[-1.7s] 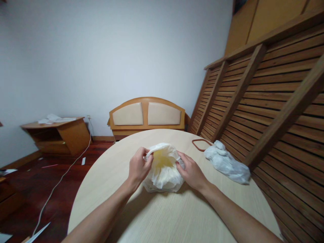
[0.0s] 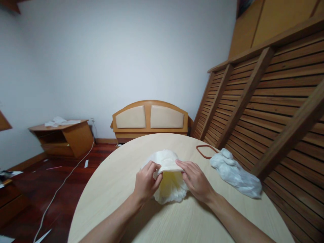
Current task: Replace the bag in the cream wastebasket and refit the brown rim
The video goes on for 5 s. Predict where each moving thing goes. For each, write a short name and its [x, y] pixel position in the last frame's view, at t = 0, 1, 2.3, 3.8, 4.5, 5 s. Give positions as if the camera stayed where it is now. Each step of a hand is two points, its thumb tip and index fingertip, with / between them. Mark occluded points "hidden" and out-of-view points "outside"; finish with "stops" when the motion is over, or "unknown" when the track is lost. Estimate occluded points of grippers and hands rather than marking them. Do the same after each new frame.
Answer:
white plastic bin bag: [169, 177] [176, 187] [176, 195] [178, 189] [183, 191] [180, 182]
cream wastebasket: [169, 174] [174, 173] [174, 177] [170, 174] [176, 174] [177, 171]
left hand: [159, 173]/[161, 170] [170, 154]/[171, 149] [166, 157]/[171, 152] [165, 151]/[166, 152] [178, 158]/[177, 154] [172, 165]/[176, 167]
right hand: [185, 172]/[175, 163] [178, 149]/[173, 146] [171, 170]/[167, 170] [179, 153]/[173, 151] [184, 152]/[181, 155] [188, 152]/[194, 163]

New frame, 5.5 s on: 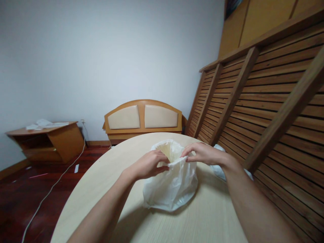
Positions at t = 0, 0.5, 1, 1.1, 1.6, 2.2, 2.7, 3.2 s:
left hand: [170, 168]/[170, 168] [172, 170]/[170, 164] [165, 161]/[164, 162] [166, 161]/[164, 161] [170, 170]/[167, 166] [168, 168]/[164, 142] [165, 169]/[155, 139] [162, 172]/[157, 151]
right hand: [184, 162]/[180, 161] [179, 167]/[171, 163] [182, 166]/[172, 156] [175, 168]/[169, 159] [177, 145]/[174, 141] [173, 148]/[172, 143] [172, 158]/[176, 134] [179, 180]/[181, 142]

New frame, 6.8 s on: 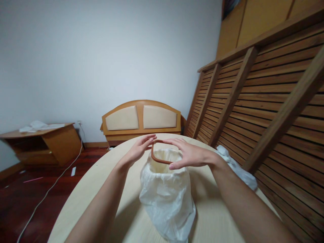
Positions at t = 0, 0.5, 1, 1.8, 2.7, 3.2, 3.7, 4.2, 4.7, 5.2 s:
brown wastebasket rim: [165, 152] [162, 160] [165, 161] [163, 162] [162, 163] [163, 163] [162, 164] [163, 165] stops
left hand: [155, 138]/[157, 135] [156, 150]/[160, 145] [155, 153]/[160, 148] [153, 154]/[160, 149] [156, 151]/[160, 149] [156, 151]/[161, 149] [157, 152]/[161, 151] [162, 164]/[163, 150] [159, 170]/[163, 150] [158, 168]/[165, 154]

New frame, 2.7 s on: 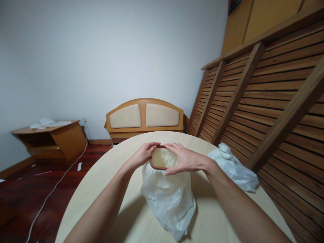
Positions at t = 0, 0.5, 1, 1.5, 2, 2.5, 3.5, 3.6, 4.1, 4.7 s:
white plastic bin bag: [168, 193] [168, 193] [168, 193] [168, 193] [168, 193] [168, 193] [167, 191] [165, 186] [157, 169] [156, 168]
cream wastebasket: [165, 175] [165, 175] [165, 175] [165, 175] [165, 175] [165, 175] [165, 173] [163, 170] [154, 164] [151, 162]
brown wastebasket rim: [165, 157] [165, 158] [165, 158] [165, 160] [167, 161] [167, 161] [166, 156] [161, 152] [146, 145] [142, 143]
left hand: [158, 146]/[162, 145] [158, 147]/[163, 145] [160, 148]/[164, 147] [164, 159]/[165, 146] [161, 164]/[166, 146] [160, 162]/[167, 149] [163, 166]/[163, 164] [158, 161]/[158, 160] [143, 150]/[143, 150] [142, 149]/[142, 148]
right hand: [165, 177]/[161, 147] [165, 176]/[161, 147] [166, 177]/[160, 147] [166, 178]/[160, 147] [167, 178]/[160, 148] [167, 177]/[162, 148] [175, 171]/[172, 154] [177, 172]/[173, 158] [177, 179]/[171, 179] [178, 188]/[176, 186]

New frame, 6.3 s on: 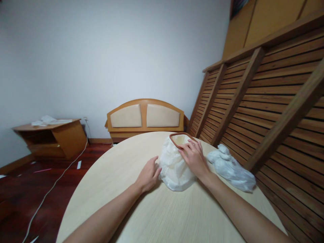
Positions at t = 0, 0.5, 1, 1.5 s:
white plastic bin bag: [176, 165] [185, 146] [189, 144] [194, 145]
cream wastebasket: [178, 158] [188, 141] [191, 140] [195, 142]
brown wastebasket rim: [182, 142] [191, 131] [194, 129] [197, 129]
left hand: [160, 169]/[159, 158] [162, 175]/[164, 171] [162, 176]/[164, 172] [168, 188]/[170, 175]
right hand: [179, 150]/[177, 147] [187, 135]/[187, 133] [191, 137]/[192, 131] [175, 186]/[174, 172]

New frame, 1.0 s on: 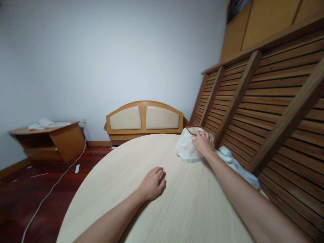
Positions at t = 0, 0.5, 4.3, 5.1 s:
white plastic bin bag: [190, 146] [197, 148] [175, 183] [172, 184]
cream wastebasket: [192, 143] [197, 145] [174, 172] [170, 173]
brown wastebasket rim: [195, 132] [199, 132] [176, 153] [168, 151]
left hand: [165, 181]/[166, 176] [171, 194]/[172, 179] unknown
right hand: [193, 139]/[194, 133] [178, 191]/[177, 176] [169, 163]/[171, 154] [162, 159]/[166, 146]

